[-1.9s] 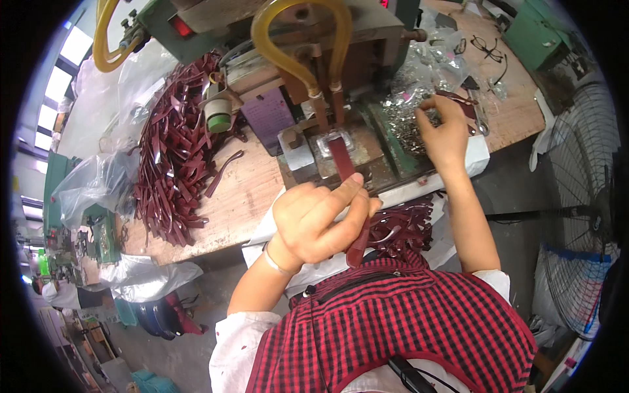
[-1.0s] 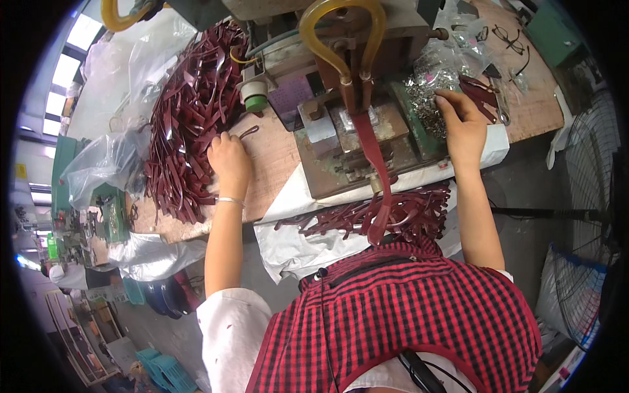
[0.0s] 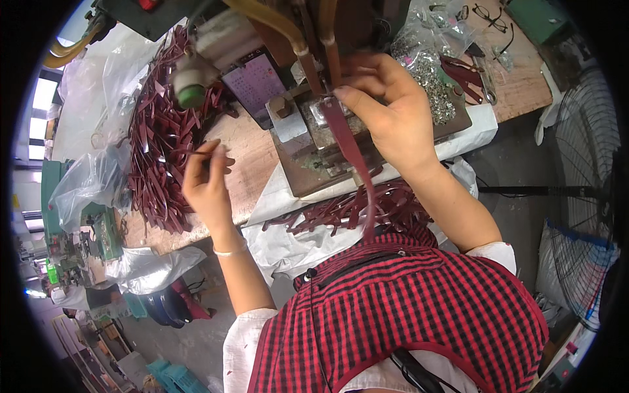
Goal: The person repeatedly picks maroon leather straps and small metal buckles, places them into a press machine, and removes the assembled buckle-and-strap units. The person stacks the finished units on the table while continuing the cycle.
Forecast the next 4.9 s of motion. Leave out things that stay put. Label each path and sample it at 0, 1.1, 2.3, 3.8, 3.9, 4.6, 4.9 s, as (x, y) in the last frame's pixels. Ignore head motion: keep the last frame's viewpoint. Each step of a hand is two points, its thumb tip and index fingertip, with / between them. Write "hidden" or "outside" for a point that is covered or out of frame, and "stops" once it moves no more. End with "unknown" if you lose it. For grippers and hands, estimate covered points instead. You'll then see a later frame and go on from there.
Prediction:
maroon leather strap: (204, 157) (365, 165) (357, 164) hidden hidden hidden hidden
maroon leather strap: hidden hidden (212, 135) (370, 156) (368, 158) (361, 165) (361, 165)
left hand: (212, 154)/(214, 146) (374, 164)/(367, 156) (221, 134)/(218, 131) (365, 177)/(361, 170) (361, 184)/(358, 175) (201, 153)/(202, 144) (193, 135)/(189, 126)
right hand: (340, 93)/(343, 66) (409, 90)/(416, 82) (367, 86)/(368, 73) (419, 75)/(422, 74) (418, 76)/(422, 75) (443, 97)/(442, 90) (367, 90)/(366, 78)

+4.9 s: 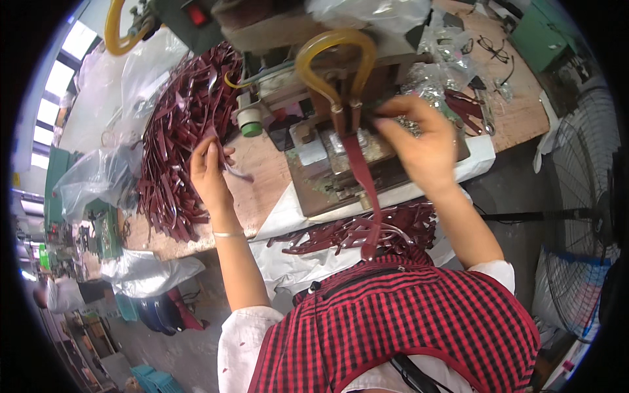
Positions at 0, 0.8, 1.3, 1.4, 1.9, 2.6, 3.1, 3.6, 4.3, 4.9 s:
maroon leather strap: (220, 157) (364, 184) (367, 191) (369, 190) (372, 188) (372, 188) hidden hidden hidden hidden
maroon leather strap: hidden hidden hidden hidden hidden (218, 145) (268, 186) (369, 190) stops
left hand: (213, 147)/(210, 137) (365, 180)/(371, 171) (373, 184)/(376, 183) (372, 188)/(378, 182) (280, 126)/(235, 96) (226, 145)/(227, 141) (282, 205)/(270, 180) (382, 195)/(381, 189) (282, 136)/(235, 114) (207, 167)/(204, 157)
right hand: (381, 123)/(382, 112) (430, 137)/(434, 126) (433, 113)/(435, 106) (440, 111)/(438, 101) (427, 113)/(425, 105) (393, 122)/(390, 106) (358, 144)/(364, 100) (428, 116)/(433, 113) (426, 114)/(424, 106) (437, 128)/(436, 122)

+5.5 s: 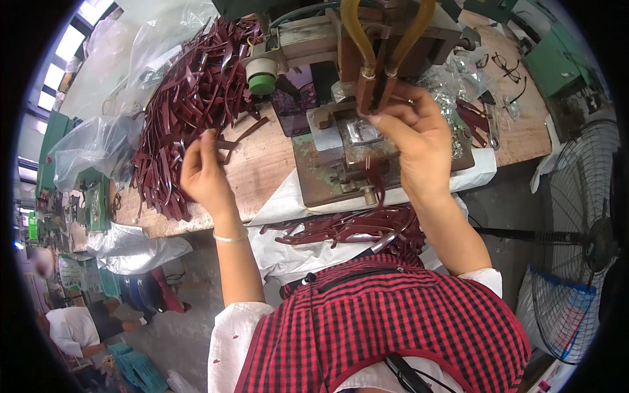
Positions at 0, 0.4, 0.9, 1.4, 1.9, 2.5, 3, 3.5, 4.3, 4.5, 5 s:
maroon leather strap: (208, 145) (378, 180) (380, 178) (384, 183) (384, 183) (384, 183) hidden hidden hidden hidden hidden
maroon leather strap: (244, 136) (244, 136) (244, 136) (242, 135) (198, 122) (212, 133) (374, 185) (385, 181) stops
left hand: (209, 137)/(213, 135) (378, 184)/(381, 177) (392, 183)/(389, 177) (245, 132)/(243, 130) (198, 130)/(195, 120) (216, 124)/(223, 124) (381, 184)/(389, 180) (388, 189)/(390, 180) (239, 132)/(235, 128) (243, 121)/(239, 118) (231, 129)/(234, 121)
right hand: (374, 120)/(381, 90) (430, 133)/(434, 122) (468, 120)/(462, 113) (452, 113)/(454, 105) (466, 148)/(466, 139) (372, 118)/(381, 91) (428, 134)/(433, 126) (418, 125)/(415, 110) (459, 143)/(461, 137) (435, 140)/(433, 132) (372, 118)/(381, 93)

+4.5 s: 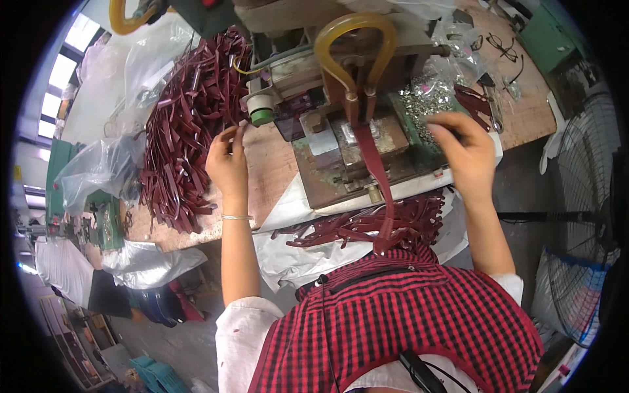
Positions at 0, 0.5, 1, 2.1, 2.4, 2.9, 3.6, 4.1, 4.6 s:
maroon leather strap: (232, 138) (219, 146) (370, 187) (354, 181) (354, 181) (379, 186) hidden hidden hidden
maroon leather strap: hidden hidden hidden hidden (216, 147) (199, 160) (230, 112) (229, 111) (366, 183)
small metal buckle: hidden hidden hidden hidden (373, 108) (343, 116) (359, 117) (351, 121) hidden
left hand: (239, 132)/(235, 130) (221, 145)/(223, 136) (382, 183)/(382, 182) (223, 148)/(220, 152) (223, 149)/(224, 141) (198, 166)/(205, 149) (219, 105)/(238, 83) (219, 106)/(232, 84) (379, 194)/(388, 180)
right hand: (432, 130)/(429, 121) (361, 115)/(368, 88) (430, 121)/(434, 110) (432, 119)/(433, 113) (384, 112)/(385, 92) (353, 118)/(361, 85) (367, 116)/(365, 110) (360, 122)/(369, 87) (442, 109)/(447, 105)

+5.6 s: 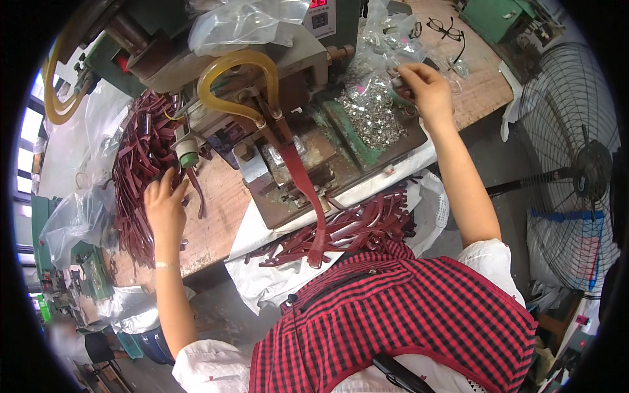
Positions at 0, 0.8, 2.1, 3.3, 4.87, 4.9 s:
maroon leather strap: (197, 189) (195, 198) (312, 196) (326, 196) hidden hidden
maroon leather strap: hidden hidden hidden (181, 203) (315, 198) (315, 198)
left hand: (173, 194)/(182, 181) (200, 193)/(196, 189) (314, 206)/(315, 199) (188, 195)/(180, 204) (242, 172)/(201, 155) (240, 165)/(195, 147)
right hand: (400, 70)/(396, 71) (296, 133)/(297, 108) (407, 106)/(405, 96) (354, 131)/(351, 117) (369, 107)/(368, 99) (363, 106)/(362, 98)

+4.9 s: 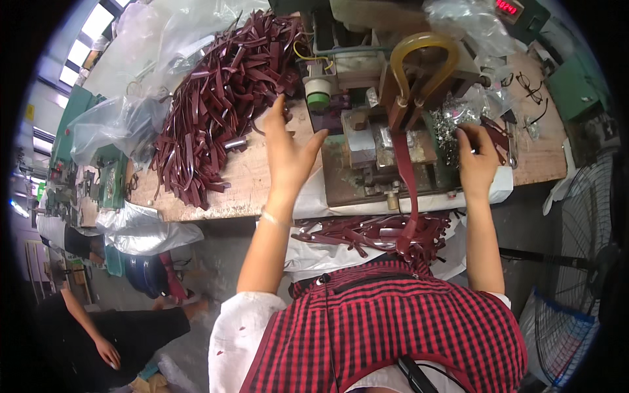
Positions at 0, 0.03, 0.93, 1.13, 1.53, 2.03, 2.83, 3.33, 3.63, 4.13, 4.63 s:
maroon leather strap: hidden hidden (237, 144) (245, 145) (247, 151) (272, 78) (285, 78) (287, 74) (273, 125) (278, 76) (330, 187)
small metal buckle: hidden hidden hidden hidden hidden (457, 133) (401, 122) (390, 123) (396, 124) (383, 122) (388, 133)
left hand: (323, 139)/(291, 107) (321, 132)/(284, 96) (259, 155)/(257, 152) (255, 146)/(252, 144) (272, 166)/(264, 164) (287, 75)/(292, 59) (299, 71)/(295, 62) (303, 70)/(299, 60) (284, 109)/(285, 89) (288, 68)/(284, 60) (340, 170)/(346, 163)
right hand: (458, 132)/(459, 124) (454, 128)/(456, 121) (407, 126)/(414, 109) (401, 122)/(408, 99) (432, 150)/(438, 117) (458, 139)/(462, 134) (413, 127)/(413, 118) (397, 123)/(409, 98) (411, 124)/(409, 107) (392, 127)/(401, 100) (396, 152)/(402, 140)

